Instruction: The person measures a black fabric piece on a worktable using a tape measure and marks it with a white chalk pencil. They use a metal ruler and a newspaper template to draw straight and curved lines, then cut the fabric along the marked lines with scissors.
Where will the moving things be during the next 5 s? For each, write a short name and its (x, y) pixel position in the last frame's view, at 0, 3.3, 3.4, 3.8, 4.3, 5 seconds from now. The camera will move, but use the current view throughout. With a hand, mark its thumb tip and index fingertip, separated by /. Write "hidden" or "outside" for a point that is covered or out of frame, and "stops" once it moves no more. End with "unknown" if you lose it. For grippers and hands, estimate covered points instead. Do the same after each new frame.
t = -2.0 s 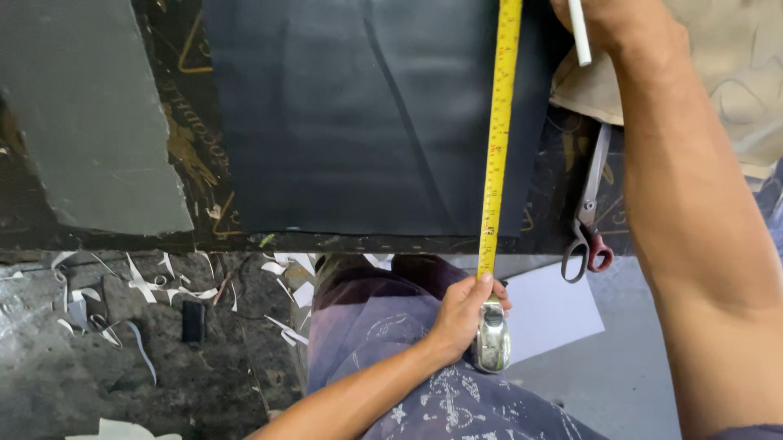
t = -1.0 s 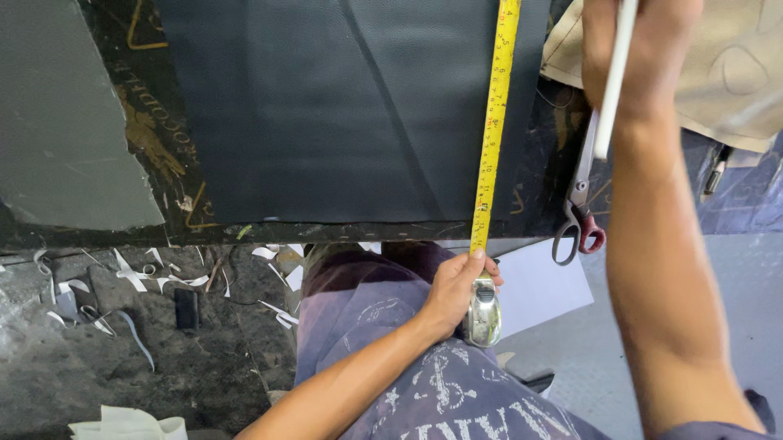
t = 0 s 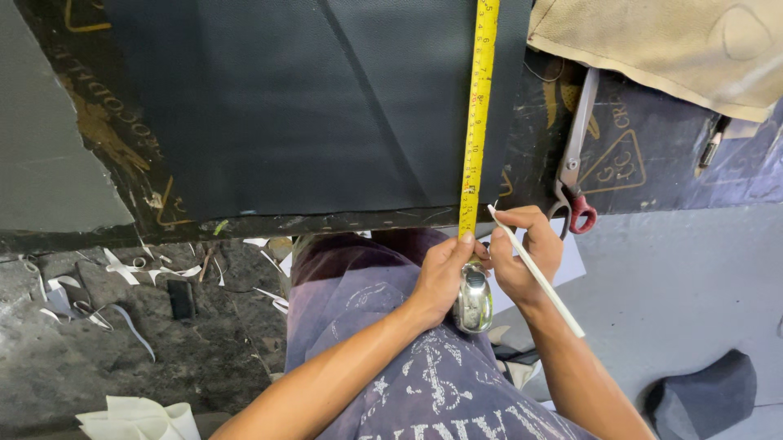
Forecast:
chrome tape measure with yellow blade: (472, 298) (322, 291) (235, 265) (11, 236) outside outside
white chalk pencil: (536, 271) hidden outside outside (31, 30) outside
left hand: (468, 235)/(485, 256) (280, 218)/(309, 228) (162, 196)/(189, 193) outside outside unknown

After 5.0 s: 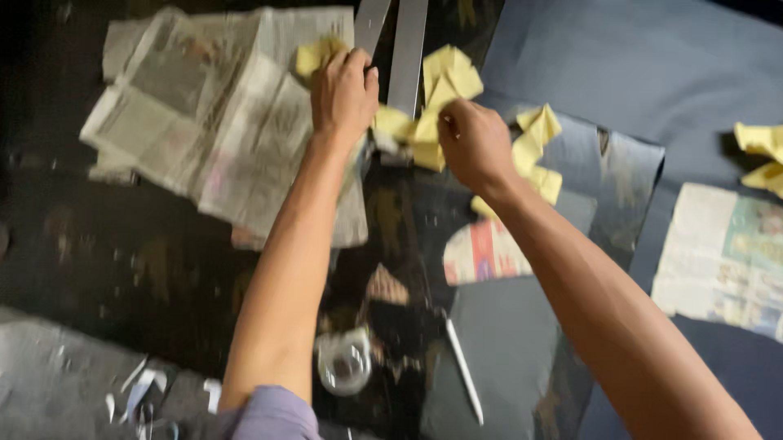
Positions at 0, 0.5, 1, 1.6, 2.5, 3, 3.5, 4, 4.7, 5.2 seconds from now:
longer metal ruler: (407, 55) (422, 34) (420, 18) outside outside outside outside outside outside outside
shorter metal ruler: (371, 24) (392, 20) (479, 117) (622, 277) (616, 295) (616, 295) (616, 295) (616, 295) (558, 324) outside
left hand: (377, 67)/(369, 60) (406, 22)/outside outside (593, 310)/(582, 265) (656, 317)/(657, 280) (741, 271)/(762, 239) (749, 275)/(770, 220) (753, 273)/(774, 218) (731, 275)/(756, 222) (737, 276)/(763, 221)
right hand: (438, 122)/(445, 118) (402, 60)/(433, 29) outside outside/(756, 361) outside (779, 225)/outside outside (703, 396)/(702, 355) (552, 308)/(549, 293) outside

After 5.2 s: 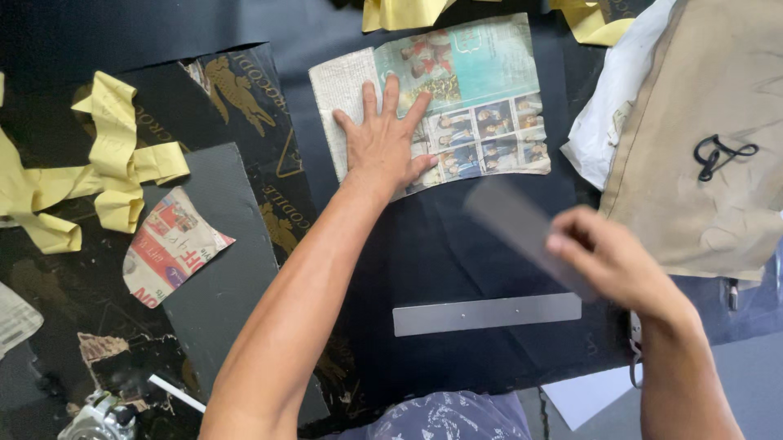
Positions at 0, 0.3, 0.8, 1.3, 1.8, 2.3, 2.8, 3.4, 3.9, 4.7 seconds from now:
shorter metal ruler: (526, 235) (478, 107) (447, 92) (448, 102) (493, 91) (517, 111) (524, 115) (526, 113) (523, 98) (525, 84)
left hand: (434, 164)/(426, 92) (434, 165)/(423, 90) (430, 168)/(419, 84) (431, 170)/(418, 85) (431, 170)/(418, 86) (429, 171)/(416, 85) (433, 170)/(418, 85) (418, 174)/(405, 82) (417, 174)/(404, 81) (472, 162)/(488, 73)
right hand: (543, 244)/(541, 234) (489, 119)/(497, 114) (447, 125)/(460, 114) (434, 131)/(473, 101) (476, 106)/(517, 84) (492, 105)/(536, 95) (503, 109)/(538, 85) (505, 112)/(546, 112) (501, 108)/(544, 112) (524, 79)/(535, 94)

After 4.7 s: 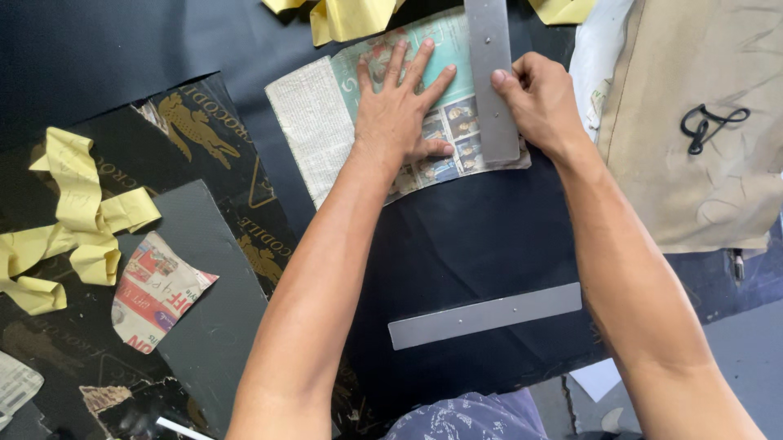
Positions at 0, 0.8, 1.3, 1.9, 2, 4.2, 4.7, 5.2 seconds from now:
shorter metal ruler: (492, 76) (477, 81) (498, 107) (499, 86) stops
newspaper template with teal photo: (401, 110) (401, 110) (400, 126) (412, 110) stops
left hand: (451, 161)/(454, 66) (442, 165)/(442, 69) (375, 197)/(350, 105) (368, 205)/(345, 110) (367, 206)/(345, 110) outside unknown
right hand: (490, 70)/(506, 83) (466, 99)/(500, 69) (481, 109)/(515, 86) (536, 153)/(534, 146) (536, 183)/(529, 158) (391, 277)/(394, 240) (354, 357)/(364, 313) (196, 398)/(200, 347)

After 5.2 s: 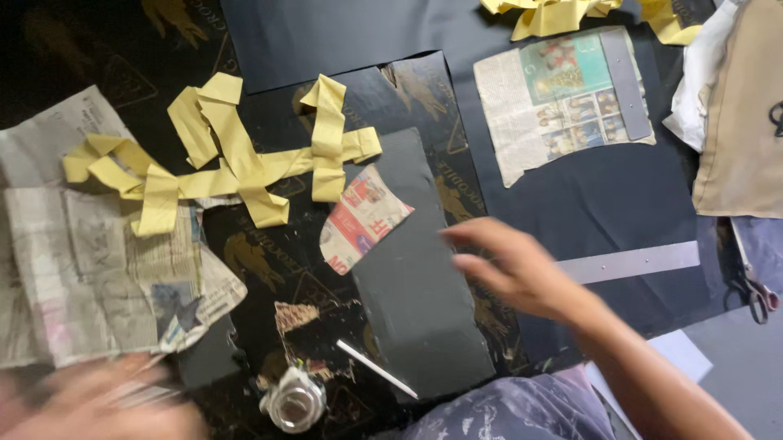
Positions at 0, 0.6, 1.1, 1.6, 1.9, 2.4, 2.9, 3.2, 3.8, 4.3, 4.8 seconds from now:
metal socket wrench: hidden (741, 125) (575, 73) (562, 82) (528, 98) (503, 101) (501, 111) (503, 121) stops
left hand: (82, 362)/outside (562, 183)/(560, 148) (533, 139)/(529, 73) (508, 157)/(492, 75) (506, 157)/(489, 71) (502, 160)/(479, 73) (496, 164)/(471, 79) (488, 171)/(454, 100) (515, 204)/(508, 178) (534, 244)/(522, 209) (560, 318)/(544, 283)
right hand: (458, 264)/(448, 232) (732, 107)/(706, 97) (572, 90)/(580, 71) (557, 89)/(568, 71) (520, 104)/(531, 83) (496, 107)/(505, 82) (492, 116)/(504, 91) (536, 115)/(536, 104) (548, 182)/(538, 154) (594, 226)/(585, 214) (639, 278)/(640, 244)

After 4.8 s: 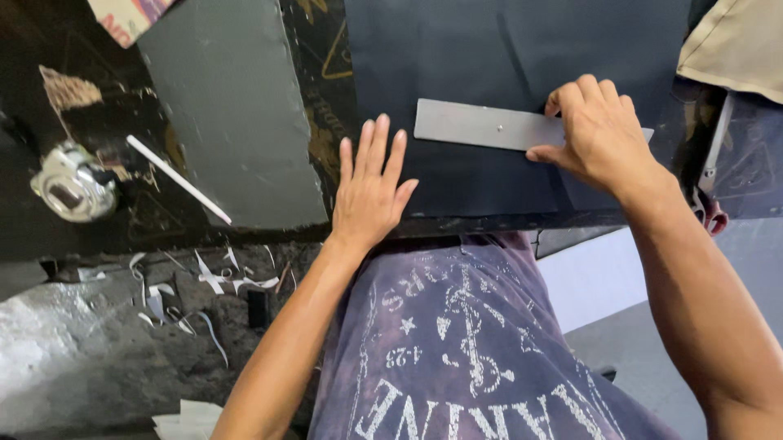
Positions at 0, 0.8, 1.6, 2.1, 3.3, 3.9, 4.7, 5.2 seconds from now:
chrome tape measure with yellow blade: (75, 183) (75, 183) (75, 183) (53, 184) (516, 227) (619, 218) (622, 217) (607, 281)
white chalk pencil: (179, 180) (179, 180) (145, 171) (142, 151) (677, 87) (717, 2) (642, 161) hidden
longer metal ruler: (526, 131) (379, 94) (280, 72) stops
left hand: (413, 182)/(399, 131) (351, 229)/(339, 212) (137, 166)/(53, 118) (91, 174)/(10, 153) (528, 217)/(497, 155) (646, 197)/(610, 152) (668, 223)/(589, 140) (593, 226)/(601, 236)
right hand: (533, 156)/(551, 108) (393, 104)/(386, 93) (199, 197)/(218, 169) (176, 180)/(190, 183) (629, 123)/(620, 114) (656, 75)/(659, 95) (626, 218)/(607, 189) outside

